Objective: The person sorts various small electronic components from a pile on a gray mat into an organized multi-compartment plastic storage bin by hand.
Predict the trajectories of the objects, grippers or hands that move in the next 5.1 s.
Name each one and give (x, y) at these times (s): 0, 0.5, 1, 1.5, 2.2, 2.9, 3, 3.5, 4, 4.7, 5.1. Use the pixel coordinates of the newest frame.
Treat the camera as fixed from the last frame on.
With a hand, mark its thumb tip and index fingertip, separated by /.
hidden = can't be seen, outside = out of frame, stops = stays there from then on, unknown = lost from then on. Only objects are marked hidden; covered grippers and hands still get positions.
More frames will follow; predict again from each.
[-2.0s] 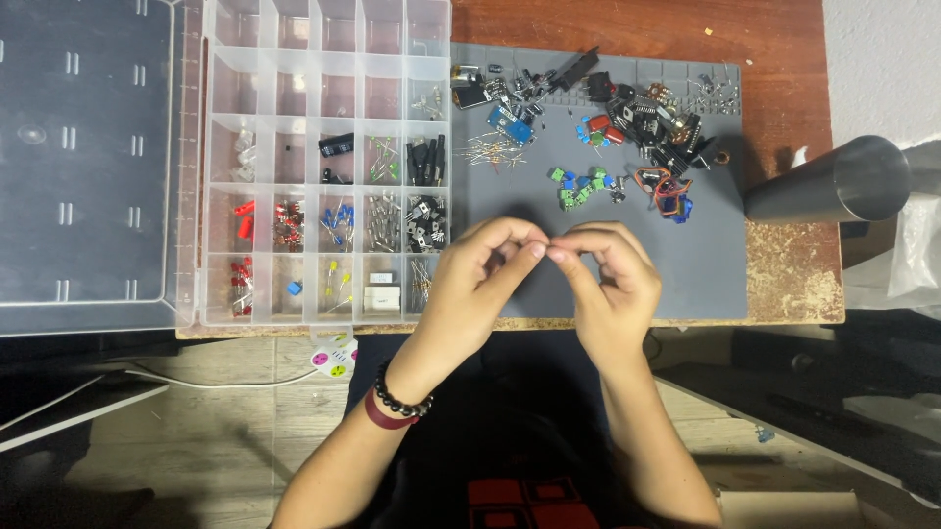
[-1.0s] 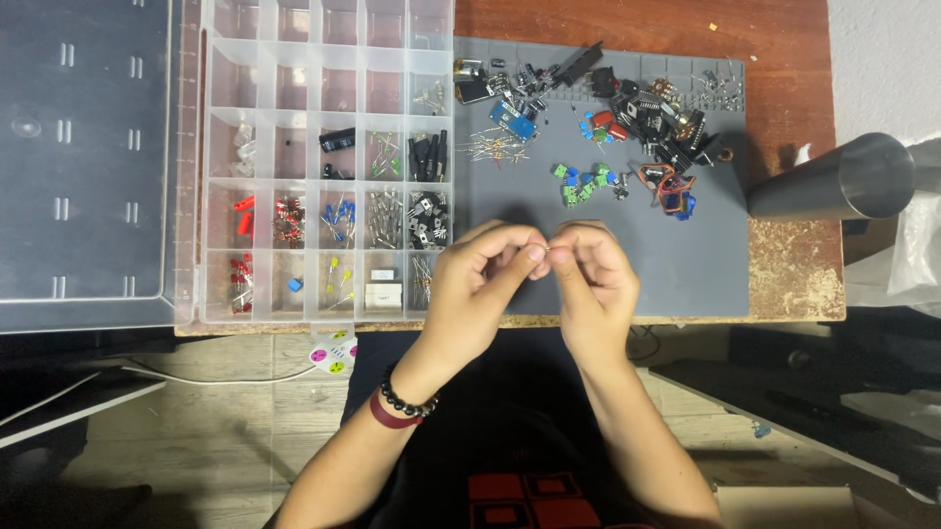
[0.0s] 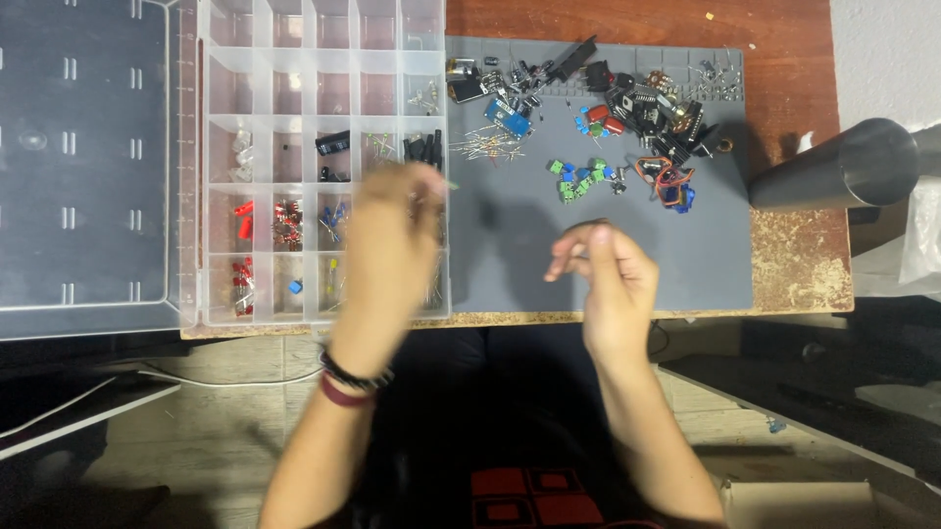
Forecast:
green screw terminal block: (556, 166) (556, 166) (557, 167) (555, 192) (550, 239) (529, 253) (531, 258) (521, 276) (276, 286) (287, 278) (287, 278)
left hand: (430, 180)/(439, 185) (371, 157)/(375, 147) (458, 188)/(460, 189) (534, 248)/(549, 220) (538, 244)/(545, 241) (523, 250)/(527, 253) (521, 251)/(529, 260) (518, 287)/(528, 258) (284, 289)/(271, 285) (296, 285)/(277, 256) (453, 264)/(454, 237)
right hand: (600, 228)/(560, 244) (590, 208)/(591, 215) (556, 175)/(561, 160) (540, 236)/(547, 238) (549, 242)/(548, 224) (528, 262)/(539, 236) (525, 264)/(530, 246) (533, 263)/(520, 279) (577, 245)/(565, 249) (582, 181)/(590, 165) (568, 175)/(571, 172)

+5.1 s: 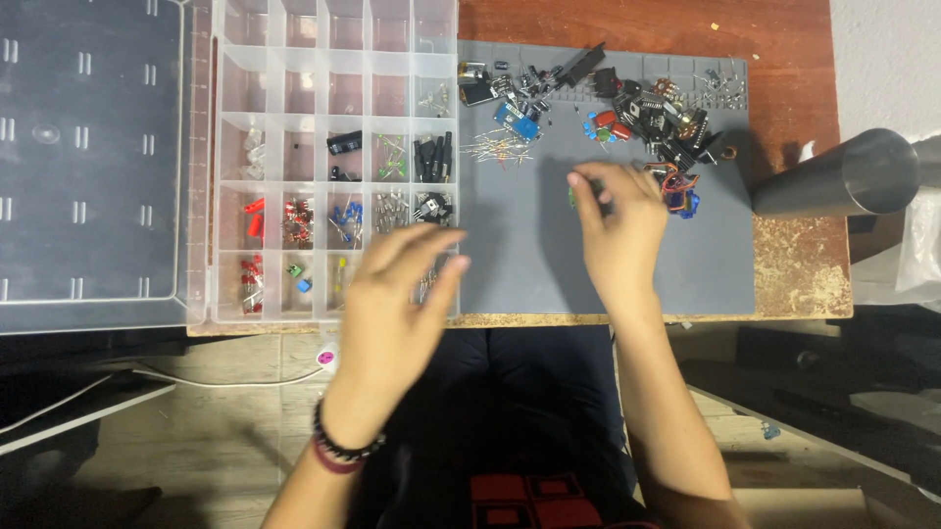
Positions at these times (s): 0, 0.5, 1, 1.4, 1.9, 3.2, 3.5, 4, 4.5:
blue screw terminal block: (582, 178) (545, 240) (552, 234) (561, 236) (548, 235) (533, 234) (414, 263) (305, 287) hidden
left hand: (460, 259)/(462, 232) (541, 247)/(545, 228) (543, 235)/(547, 251) (556, 244)/(565, 222) (538, 227)/(548, 232) (526, 238)/(531, 224) (415, 274)/(412, 258) (300, 299)/(295, 296) (339, 272)/(335, 274)
right hand: (573, 175)/(576, 173) (543, 245)/(548, 244) (551, 236)/(551, 225) (570, 226)/(554, 241) (551, 235)/(551, 220) (538, 239)/(540, 226) (546, 236)/(544, 235) (602, 206)/(604, 194) (576, 206)/(581, 186)

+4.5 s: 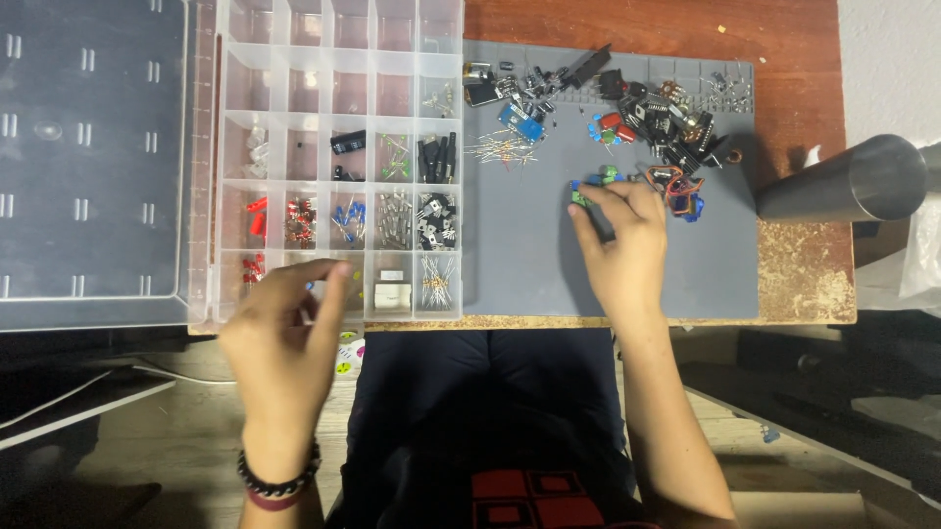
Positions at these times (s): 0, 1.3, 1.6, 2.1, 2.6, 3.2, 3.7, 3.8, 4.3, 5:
green screw terminal block: (578, 198) (551, 223) (558, 232) (553, 229) (559, 230) (550, 229) (557, 229) (562, 228) (561, 236) (549, 254)
left hand: (340, 271)/(336, 273) (536, 229)/(549, 217) (540, 245)/(550, 220) (539, 237)/(555, 219) (540, 236)/(555, 235) (538, 236)/(545, 223) (539, 241)/(552, 218) (542, 246)/(555, 217) (558, 244)/(567, 220) (558, 261)/(561, 236)
right hand: (577, 208)/(582, 188) (546, 238)/(554, 212) (552, 235)/(554, 218) (566, 233)/(553, 241) (562, 233)/(560, 214) (559, 237)/(567, 210) (554, 237)/(555, 223) (561, 236)/(559, 225) (570, 237)/(552, 231) (562, 248)/(533, 258)

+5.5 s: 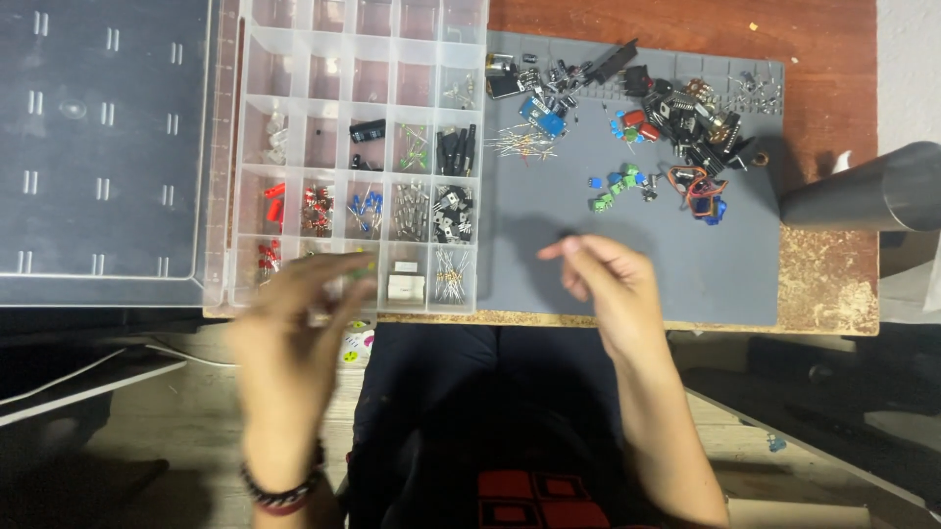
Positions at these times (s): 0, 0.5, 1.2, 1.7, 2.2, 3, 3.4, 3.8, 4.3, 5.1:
green screw terminal block: (365, 270) (313, 261) (307, 273) stops
green screw terminal block: (600, 201) (600, 201) (597, 216) (583, 230) (579, 236) (567, 230) (560, 235) (575, 240) (432, 261) (316, 264)
left hand: (370, 288)/(364, 261) (312, 284)/(300, 254) (572, 249)/(586, 213) (584, 240)/(577, 224) (568, 231)/(572, 244) (559, 240)/(567, 223) (551, 228)/(558, 228) (567, 251)/(573, 226) (445, 273)/(435, 253) (307, 267)/(298, 244)
right hand: (569, 243)/(547, 252) (609, 212)/(615, 190) (587, 223)/(598, 201) (592, 221)/(585, 243) (568, 244)/(573, 216) (575, 227)/(555, 243) (554, 239)/(557, 216) (590, 229)/(573, 238) (536, 247)/(522, 268) (614, 210)/(615, 196)

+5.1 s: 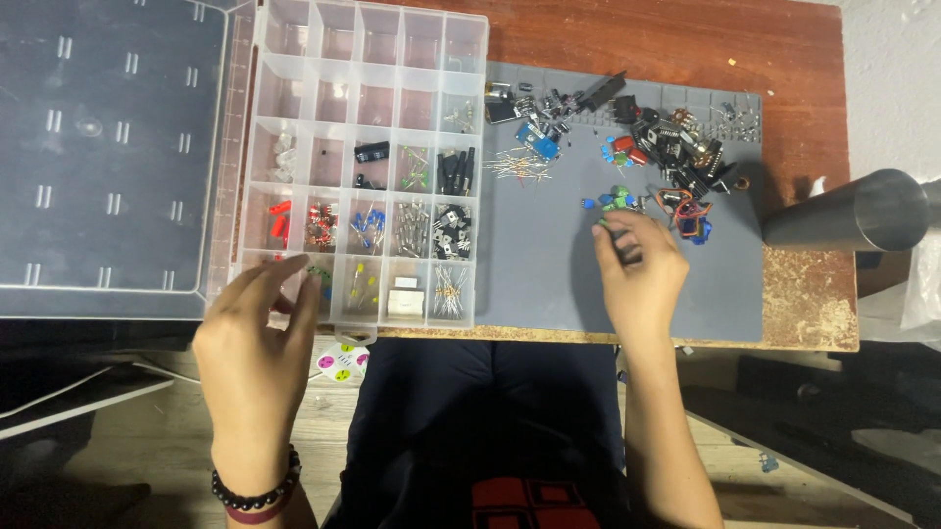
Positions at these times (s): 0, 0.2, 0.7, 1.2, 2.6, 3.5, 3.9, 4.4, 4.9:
green screw terminal block: (603, 222) (598, 224) (575, 256) (551, 252) (568, 262) (583, 255) (567, 268) (550, 273) (520, 284)
left hand: (311, 281)/(303, 260) (373, 262)/(369, 244) (565, 280)/(572, 250) (543, 256)/(553, 239) (569, 269)/(569, 251) (566, 275)/(573, 250) (569, 278)/(570, 259) (540, 265)/(548, 291) (525, 293)/(525, 271)
right hand: (604, 231)/(605, 218) (603, 231)/(597, 219) (578, 255)/(577, 267) (558, 261)/(566, 241) (568, 266)/(565, 245) (585, 253)/(577, 252) (580, 253)/(567, 281) (542, 277)/(551, 258) (545, 272)/(529, 281)

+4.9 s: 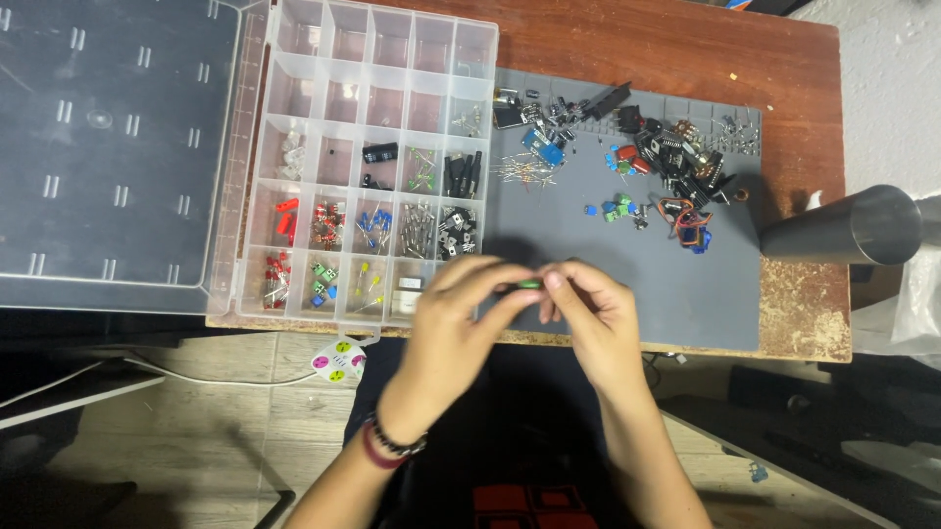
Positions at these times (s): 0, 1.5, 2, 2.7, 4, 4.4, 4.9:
green screw terminal block: (529, 284) (326, 287) stops
blue screw terminal block: (591, 210) (560, 265) (560, 268) (578, 273) (565, 291) (391, 276) (315, 287)
left hand: (532, 293)/(533, 271) (541, 292)/(556, 268) (553, 273)/(560, 258) (568, 277)/(566, 270) (567, 300)/(568, 278) (395, 286)/(380, 275) (308, 301)/(308, 279)
right hand: (550, 273)/(534, 282) (552, 273)/(560, 262) (560, 277)/(560, 265) (586, 268)/(576, 264) (571, 285)/(566, 308) (587, 265)/(582, 272) (610, 231)/(625, 209)

